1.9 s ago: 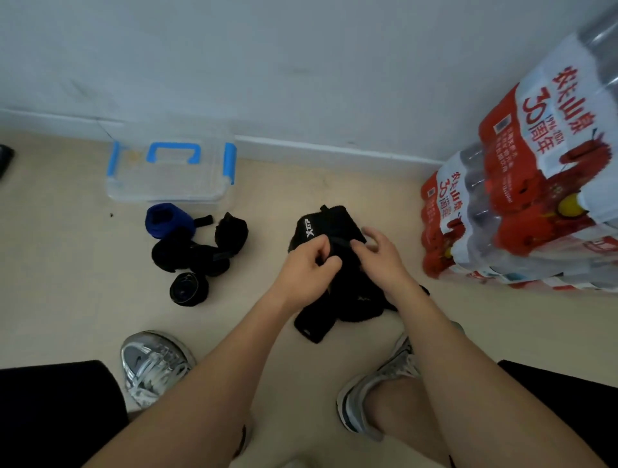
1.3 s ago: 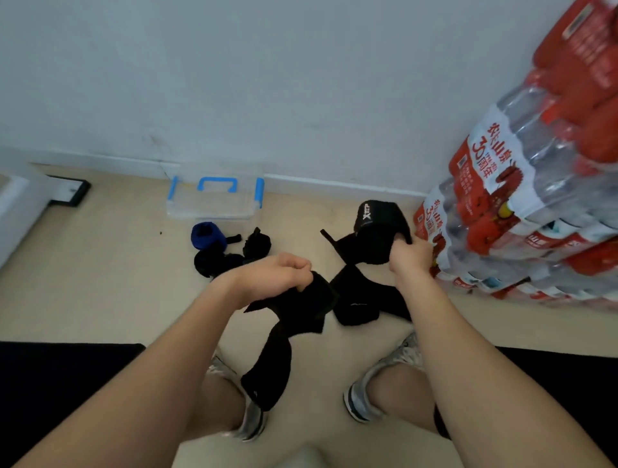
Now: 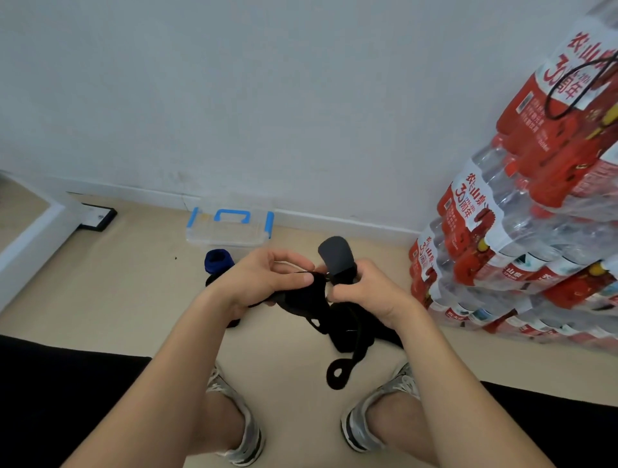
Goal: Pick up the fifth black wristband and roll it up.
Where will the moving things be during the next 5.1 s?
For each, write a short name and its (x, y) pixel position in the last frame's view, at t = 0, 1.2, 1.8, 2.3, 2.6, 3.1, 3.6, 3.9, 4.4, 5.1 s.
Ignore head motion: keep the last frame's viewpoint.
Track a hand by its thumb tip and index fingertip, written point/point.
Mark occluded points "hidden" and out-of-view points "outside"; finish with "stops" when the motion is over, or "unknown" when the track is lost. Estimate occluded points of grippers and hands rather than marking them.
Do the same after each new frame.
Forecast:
black wrist wrap with thumb hole: (323, 297) (334, 269) (341, 284) (312, 270) (310, 281) (313, 277) (300, 274) (316, 293) (308, 326) (297, 293)
left hand: (313, 278)/(311, 270) (312, 263)/(322, 252) (291, 249)/(302, 251) (291, 255)/(307, 244) (289, 243)/(299, 242) (282, 269)/(293, 231) (287, 293)/(289, 301) (309, 314)/(312, 324) (275, 268)/(290, 264) (296, 242)/(301, 235)
right hand: (330, 298)/(331, 294) (326, 231)/(329, 239) (354, 226)/(351, 231) (309, 249)/(322, 257) (300, 256)/(309, 275) (319, 271)/(313, 279) (339, 243)/(333, 253) (342, 230)/(340, 227) (312, 252)/(307, 258) (317, 247)/(314, 237)

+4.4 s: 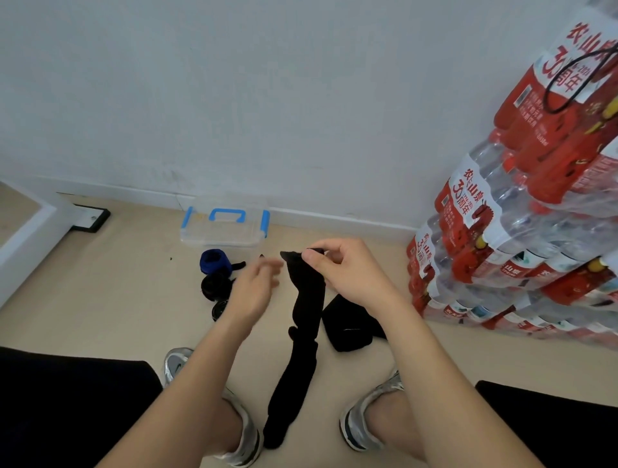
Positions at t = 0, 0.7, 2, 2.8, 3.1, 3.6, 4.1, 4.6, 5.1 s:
black wrist wrap with thumb hole: (304, 328) (292, 295) (301, 280) (302, 271) (301, 266) (303, 270) (307, 268) (309, 264) (312, 261)
left hand: (270, 269)/(286, 264) (290, 243)/(296, 235) (294, 233)/(303, 219) (295, 228)/(304, 214) (292, 226)/(307, 218) (304, 233)/(301, 215) (303, 229)/(300, 222) (305, 225)/(306, 217) (299, 208)/(313, 210)
right hand: (307, 252)/(302, 258) (313, 248)/(309, 237) (321, 237)/(319, 219) (316, 230)/(318, 215) (315, 230)/(314, 223) (313, 228)/(310, 215) (315, 222)/(313, 224) (313, 220)/(312, 216) (322, 212)/(319, 212)

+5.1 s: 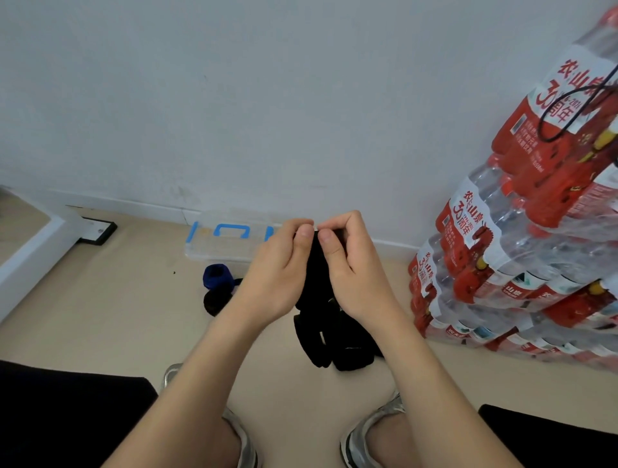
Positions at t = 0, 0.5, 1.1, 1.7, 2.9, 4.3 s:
black wrist wrap with thumb hole: (316, 280) (309, 282) (305, 280) (316, 279) (309, 266) (311, 263)
left hand: (304, 228)/(317, 230) (303, 225)/(316, 239) (302, 237)/(311, 241) (311, 232)/(323, 247) (301, 220)/(317, 235) (308, 233)/(313, 233)
right hand: (327, 232)/(323, 232) (319, 232)/(318, 233) (323, 227)/(324, 243) (329, 229)/(331, 239) (303, 254)/(327, 257) (323, 235)/(322, 225)

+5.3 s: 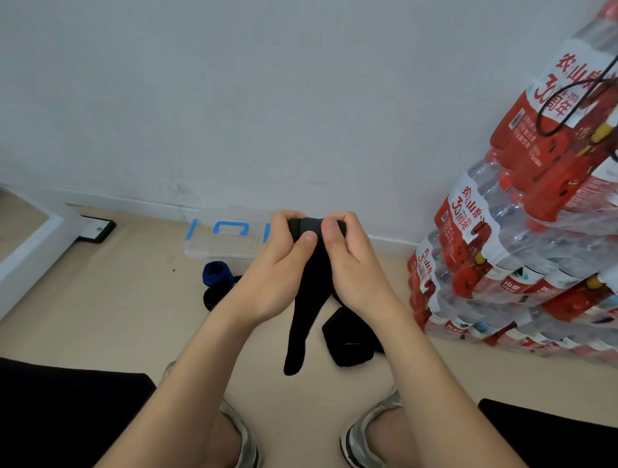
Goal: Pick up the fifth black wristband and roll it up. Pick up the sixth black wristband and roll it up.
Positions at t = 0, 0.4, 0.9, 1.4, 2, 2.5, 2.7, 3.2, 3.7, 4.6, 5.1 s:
black wrist wrap with thumb hole: (315, 265) (315, 265) (299, 265) (319, 236) (316, 252) (324, 278) (324, 275) (315, 282) (301, 332) (251, 326) (251, 326)
black XTEP wrist wrap: (351, 341) (351, 341) (351, 341) (351, 341) (351, 341) (351, 341) (351, 341) (351, 341) (351, 341) (343, 330) (327, 353)
left hand: (307, 228)/(310, 223) (308, 230)/(314, 225) (285, 225)/(280, 226) (313, 234)/(314, 252) (311, 252)/(308, 255) (321, 284)/(318, 249) (317, 257)/(316, 267) (308, 268)/(311, 266) (304, 323)/(298, 319) (332, 340)/(325, 335) (293, 360)/(303, 373)
right hand: (326, 218)/(319, 227) (332, 217)/(321, 234) (321, 258)/(295, 237) (323, 234)/(329, 246) (320, 255)/(316, 251) (321, 271)/(310, 268) (316, 266)/(308, 272) (313, 265)/(309, 280) (317, 321)/(316, 339) (350, 351)/(343, 342) (334, 332)/(354, 347)

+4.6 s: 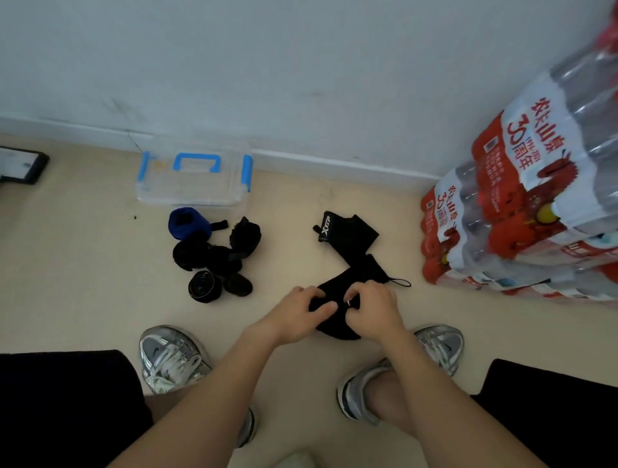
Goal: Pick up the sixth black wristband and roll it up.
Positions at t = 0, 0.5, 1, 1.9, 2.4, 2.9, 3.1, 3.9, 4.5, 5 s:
black XTEP wrist wrap: (346, 297) (327, 342) (332, 369) (321, 372) (293, 326) (299, 314) (292, 320) (290, 289) (321, 24) outside
black XTEP wrist wrap: (348, 234) (348, 234) (348, 234) (348, 234) (348, 234) (339, 248) (340, 261) (420, 120) outside outside
left hand: (332, 305)/(323, 295) (285, 335)/(298, 345) (320, 358)/(316, 301) (308, 335)/(315, 321) (290, 271)/(299, 273) (301, 269)/(302, 257) (297, 260)/(303, 262) (395, 111)/(370, 126) outside outside
right hand: (352, 312)/(344, 300) (335, 302)/(359, 321) (357, 312)/(314, 308) (325, 288)/(334, 272) (330, 267)/(326, 259) (334, 271)/(343, 254) (340, 274)/(352, 245) (413, 26)/(426, 57) outside outside

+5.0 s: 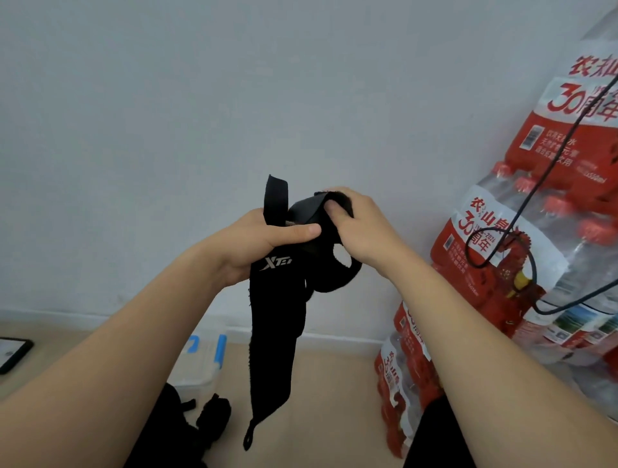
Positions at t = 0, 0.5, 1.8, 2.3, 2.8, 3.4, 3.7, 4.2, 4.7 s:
black XTEP wrist wrap: (275, 309) (259, 281) (334, 306) (322, 333) (330, 336) (303, 319) (308, 318) (300, 303) (287, 290)
black XTEP wrist wrap: (326, 241) (319, 271) (281, 280) (260, 258) (263, 267) (262, 264) (264, 249) (261, 250) (259, 231)
left hand: (318, 235)/(318, 237) (291, 230)/(290, 222) (283, 228)/(290, 239) (242, 205)/(255, 209) (234, 211)/(251, 217) (264, 247)/(272, 248) (269, 241)/(270, 225) (263, 231)/(268, 217) (268, 251)/(275, 205)
right hand: (329, 201)/(317, 207) (326, 190)/(314, 211) (323, 238)/(310, 242) (296, 227)/(277, 256) (279, 283)/(301, 302) (294, 229)/(295, 240) (306, 242)/(305, 242) (298, 238)/(296, 237) (299, 215)/(295, 211)

